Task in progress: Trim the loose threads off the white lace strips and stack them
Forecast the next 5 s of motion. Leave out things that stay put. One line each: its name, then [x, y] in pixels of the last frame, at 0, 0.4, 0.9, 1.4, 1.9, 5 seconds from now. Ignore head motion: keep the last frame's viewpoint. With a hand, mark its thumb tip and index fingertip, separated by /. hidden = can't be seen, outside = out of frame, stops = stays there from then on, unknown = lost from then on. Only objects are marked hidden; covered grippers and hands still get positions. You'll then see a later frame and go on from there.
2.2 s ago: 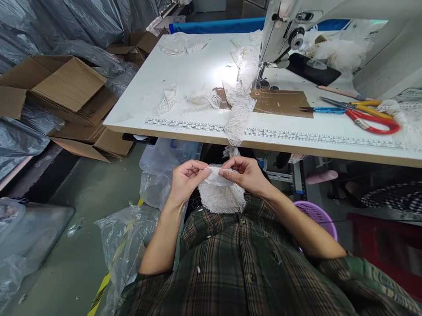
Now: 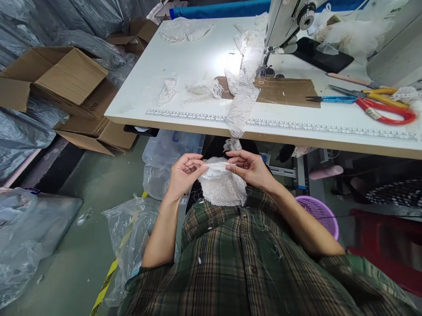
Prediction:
white lace piece: [218, 172] [217, 173] [215, 173] [215, 172] [221, 190] [218, 169]
left hand: [210, 169]/[202, 160] [210, 170]/[201, 159] [209, 170]/[200, 159] [208, 170]/[200, 159] [221, 176]/[215, 162] [159, 86]/[155, 83]
right hand: [226, 169]/[224, 157] [226, 168]/[225, 160] [225, 169]/[224, 161] [225, 166]/[224, 160] [235, 180]/[231, 174] [235, 44]/[225, 41]

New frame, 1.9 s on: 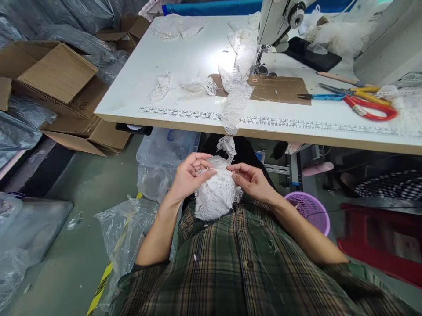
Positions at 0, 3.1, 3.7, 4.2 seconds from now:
white lace piece: [217, 187] [214, 165] stops
white lace piece: [161, 85] [161, 85] [150, 87] [180, 138]
white lace piece: [199, 85] [199, 85] [185, 105] [241, 175]
left hand: [217, 173]/[210, 159] [151, 83]/[148, 80] [147, 74]/[141, 79] [176, 131]/[176, 121]
right hand: [230, 177]/[226, 171] [226, 40]/[217, 37] [190, 95]/[189, 98] [238, 159]/[235, 166]

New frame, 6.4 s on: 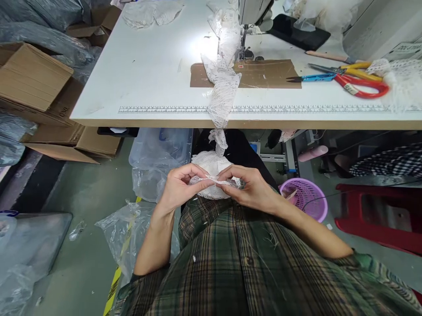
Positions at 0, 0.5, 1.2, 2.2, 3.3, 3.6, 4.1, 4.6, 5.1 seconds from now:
blue thread snips: [313, 78] [313, 78] [313, 78] [302, 80] [240, 142] [242, 147] [252, 128] [224, 142] [220, 174]
white lace piece: [208, 183] [210, 184] [208, 180] [149, 88] stops
white lace piece: [220, 184] [219, 186] [217, 182] [160, 86] stops
white lace piece: [218, 140] [218, 140] [218, 140] [218, 140] [222, 148] [222, 150] [226, 163] [210, 182] [212, 188]
white lace piece: [222, 97] [222, 97] [222, 97] [222, 97] [222, 97] [222, 97] [226, 123] [216, 161] [227, 143]
left hand: [215, 184]/[205, 183] [212, 185]/[210, 184] [213, 179]/[204, 164] [137, 67]/[131, 48] [227, 146]/[226, 137] [219, 141]/[215, 133] [235, 169]/[232, 175] [214, 181]/[214, 180] [214, 181]/[216, 181]
right hand: [222, 186]/[219, 187] [221, 186]/[222, 187] [217, 179]/[220, 179] [295, 87]/[293, 70] [228, 146]/[224, 145] [228, 154]/[232, 157] [234, 128]/[234, 136] [216, 149]/[211, 152] [220, 171]/[220, 182]

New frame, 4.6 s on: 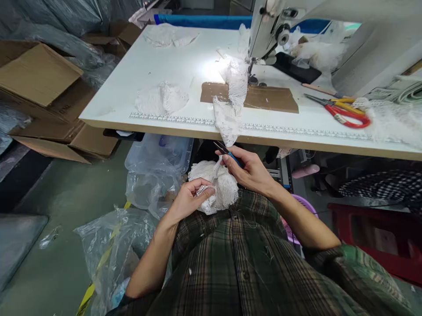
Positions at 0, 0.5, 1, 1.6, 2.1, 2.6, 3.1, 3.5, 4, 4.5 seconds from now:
blue thread snips: [228, 154] [221, 184] [229, 179] [241, 171] [250, 172] [249, 186] [272, 177] [241, 171] [262, 173] [276, 188]
white lace piece: [211, 191] [212, 197] [214, 196] [217, 195] [217, 193] [211, 188] [214, 184] [214, 186] [211, 185] [216, 183]
white lace piece: [220, 171] [230, 156] stops
left hand: [216, 190]/[215, 189] [216, 190]/[217, 190] [216, 187]/[215, 190] [222, 192]/[221, 193] [219, 191]/[217, 192] [200, 175]/[196, 178] [206, 174]/[200, 177] [214, 176]/[210, 178] [205, 171]/[201, 174] [217, 174]/[214, 177]
right hand: [222, 159]/[216, 162] [222, 180]/[220, 192] [222, 184]/[219, 186] [230, 171]/[232, 179] [240, 173]/[235, 177] [239, 194]/[236, 198] [256, 180]/[257, 183] [231, 174]/[224, 175] [250, 180]/[251, 183] [258, 192]/[261, 197]

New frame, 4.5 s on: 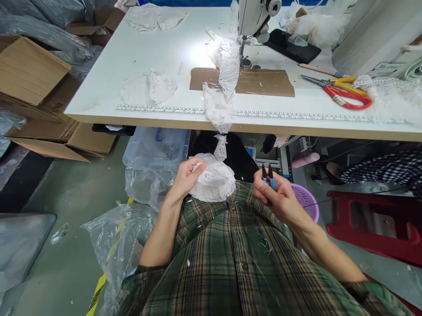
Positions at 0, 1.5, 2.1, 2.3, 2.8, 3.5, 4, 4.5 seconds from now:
blue thread snips: [268, 177] [237, 168] [252, 171] [279, 181] [246, 173] [233, 169] [223, 178] [235, 144]
white lace piece: [210, 176] [211, 176] [215, 176] [200, 173] [215, 182] [214, 187] [213, 189] [206, 174]
left hand: [210, 165]/[208, 169] [213, 167]/[211, 171] [213, 167]/[212, 172] [194, 157]/[193, 162] [221, 179]/[220, 180] [221, 184]/[217, 188] [219, 185]/[216, 190] [210, 172]/[209, 177]
right hand: [250, 181]/[254, 187] [216, 175]/[220, 165] [236, 173]/[240, 179] [263, 180]/[265, 186] [236, 176]/[229, 173] [232, 165]/[228, 180] [219, 178]/[224, 189] [225, 143]/[223, 140]

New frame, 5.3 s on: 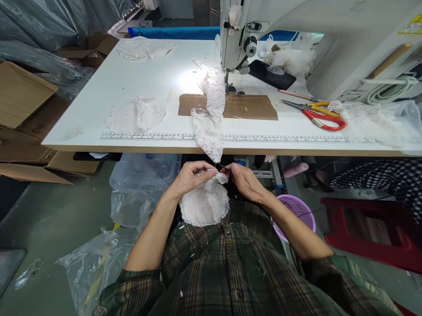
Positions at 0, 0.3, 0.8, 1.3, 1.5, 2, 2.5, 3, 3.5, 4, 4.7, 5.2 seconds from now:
blue thread snips: [224, 168] [216, 165] [214, 172] [298, 110] stops
white lace piece: [203, 188] [202, 188] [202, 191] [202, 199] [201, 201] [203, 198] [209, 201] [211, 201] [210, 195] [209, 196] [210, 200] [210, 201]
white lace piece: [220, 177] [215, 178] [211, 184] [217, 198] [219, 202] [234, 185] [220, 203] [219, 204] [217, 199] [216, 200] [216, 205] [216, 204]
left hand: [218, 174]/[215, 175] [215, 175]/[213, 177] [214, 177]/[209, 182] [221, 188]/[218, 191] [214, 191]/[217, 182] [203, 190]/[201, 179] [213, 203]/[212, 202] [212, 201]/[203, 199] [208, 195]/[205, 194] [212, 194]/[201, 184] [211, 196]/[199, 192] [207, 196]/[197, 180]
right hand: [230, 168]/[223, 178] [217, 166]/[218, 176] [213, 172]/[221, 184] [246, 155]/[246, 138] [220, 202]/[220, 201] [236, 175]/[234, 175] [212, 196]/[208, 191] [219, 194]/[219, 190] [218, 191]/[216, 190] [217, 192]/[222, 191] [219, 195]/[224, 188] [224, 197]/[224, 195]

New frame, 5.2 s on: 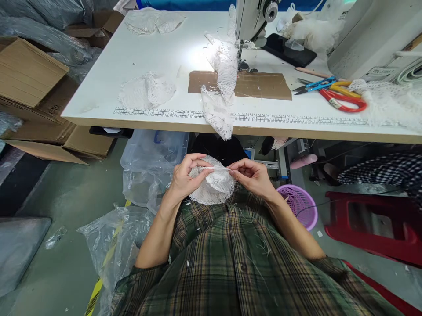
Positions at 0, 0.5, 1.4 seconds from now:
left hand: [213, 172]/[205, 157] [211, 175]/[202, 160] [208, 173]/[207, 174]

